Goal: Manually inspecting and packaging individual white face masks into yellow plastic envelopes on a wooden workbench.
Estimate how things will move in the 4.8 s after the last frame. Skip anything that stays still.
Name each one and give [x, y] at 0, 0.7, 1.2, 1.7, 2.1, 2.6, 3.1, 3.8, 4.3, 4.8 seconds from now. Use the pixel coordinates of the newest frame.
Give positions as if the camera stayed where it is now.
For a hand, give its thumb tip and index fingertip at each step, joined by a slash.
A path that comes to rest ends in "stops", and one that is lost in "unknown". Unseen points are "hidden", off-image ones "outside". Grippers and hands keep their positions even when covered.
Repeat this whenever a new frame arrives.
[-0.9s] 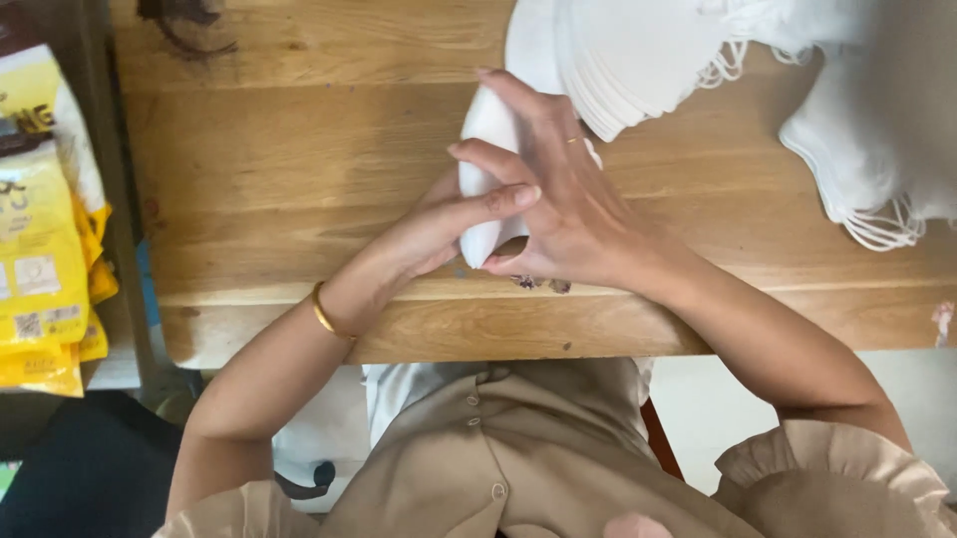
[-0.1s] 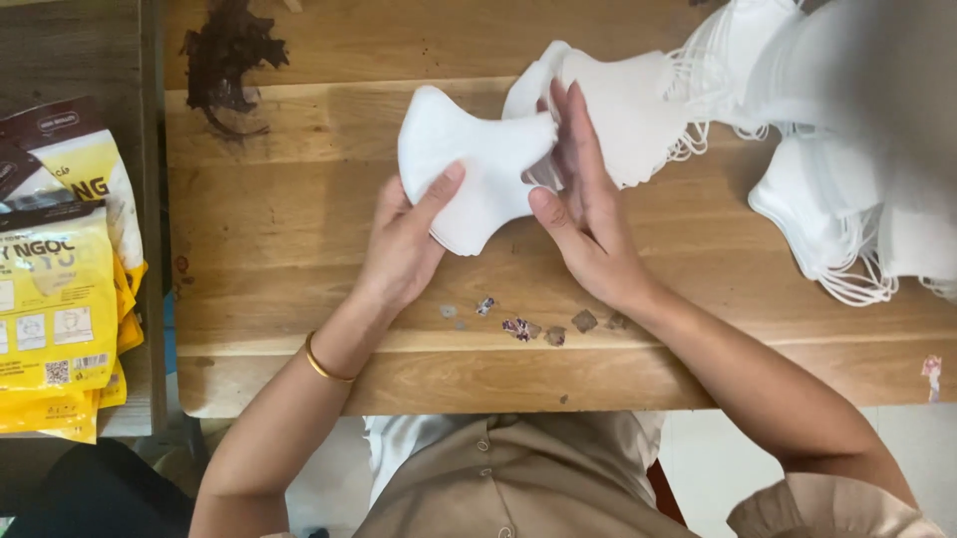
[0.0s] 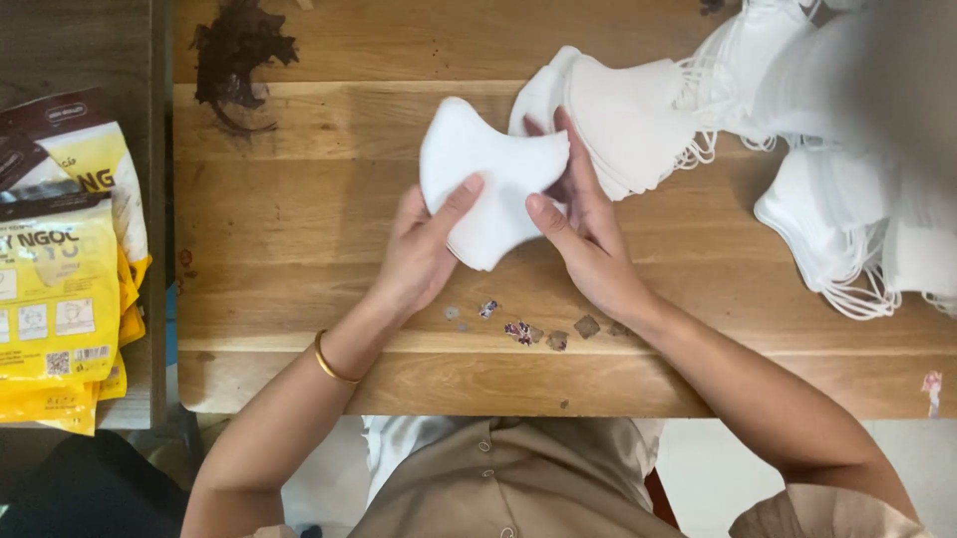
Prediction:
stack of white face masks: [486, 179] [472, 198] [469, 203] [505, 175] [493, 195] [495, 197] [486, 220] [493, 211] [477, 231] [467, 279]
yellow Duy Ngoc plastic envelope: [51, 291] [51, 291] outside [346, 244] [365, 252] [382, 251] [386, 256] [383, 249] [369, 253] [351, 205]
left hand: [479, 172]/[486, 165] [162, 173]/[62, 156] [27, 265]/[2, 230] [381, 297]/[414, 282] [439, 306]/[427, 246] [474, 290]/[468, 273] [472, 300]/[440, 272] [462, 297]/[433, 267] [460, 296]/[436, 267] [407, 271]/[400, 245]
right hand: [529, 197]/[562, 112] [488, 224]/[478, 187] [487, 225]/[476, 193] [518, 197]/[513, 157] [508, 212]/[502, 169] [512, 217]/[502, 187] [490, 226]/[494, 210] [508, 223]/[502, 209] [497, 241]/[481, 226] [481, 285]/[481, 266]

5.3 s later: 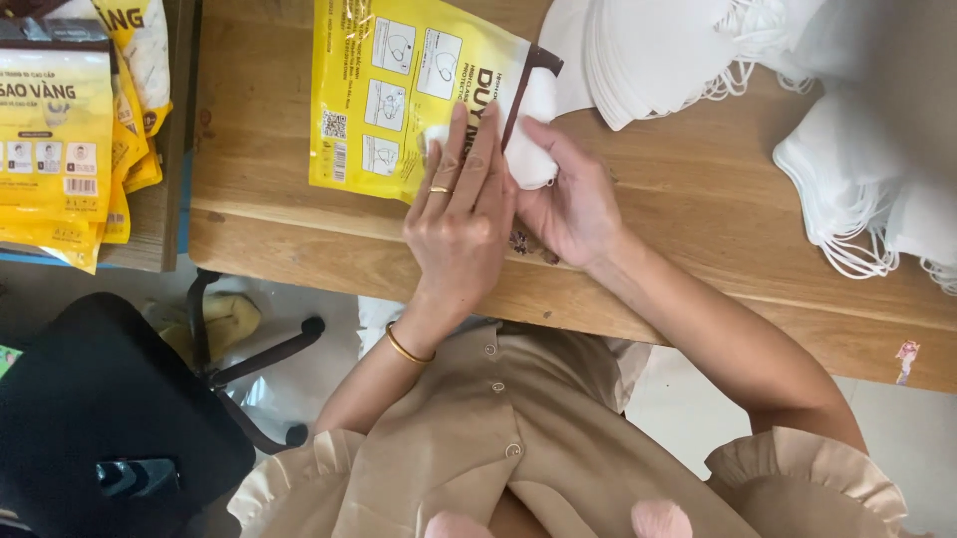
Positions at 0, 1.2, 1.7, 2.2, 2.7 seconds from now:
yellow Duy Ngoc plastic envelope: [422, 102] [474, 163] [506, 226] [513, 203] [523, 231]
left hand: [488, 149]/[497, 119] [539, 237]/[584, 106] [550, 243]/[516, 186] [521, 172]/[490, 179] [504, 181]/[496, 173]
right hand: [527, 123]/[498, 119] [521, 156]/[484, 159] [523, 220]/[526, 239] [544, 205]/[546, 164] [533, 196]/[559, 186]

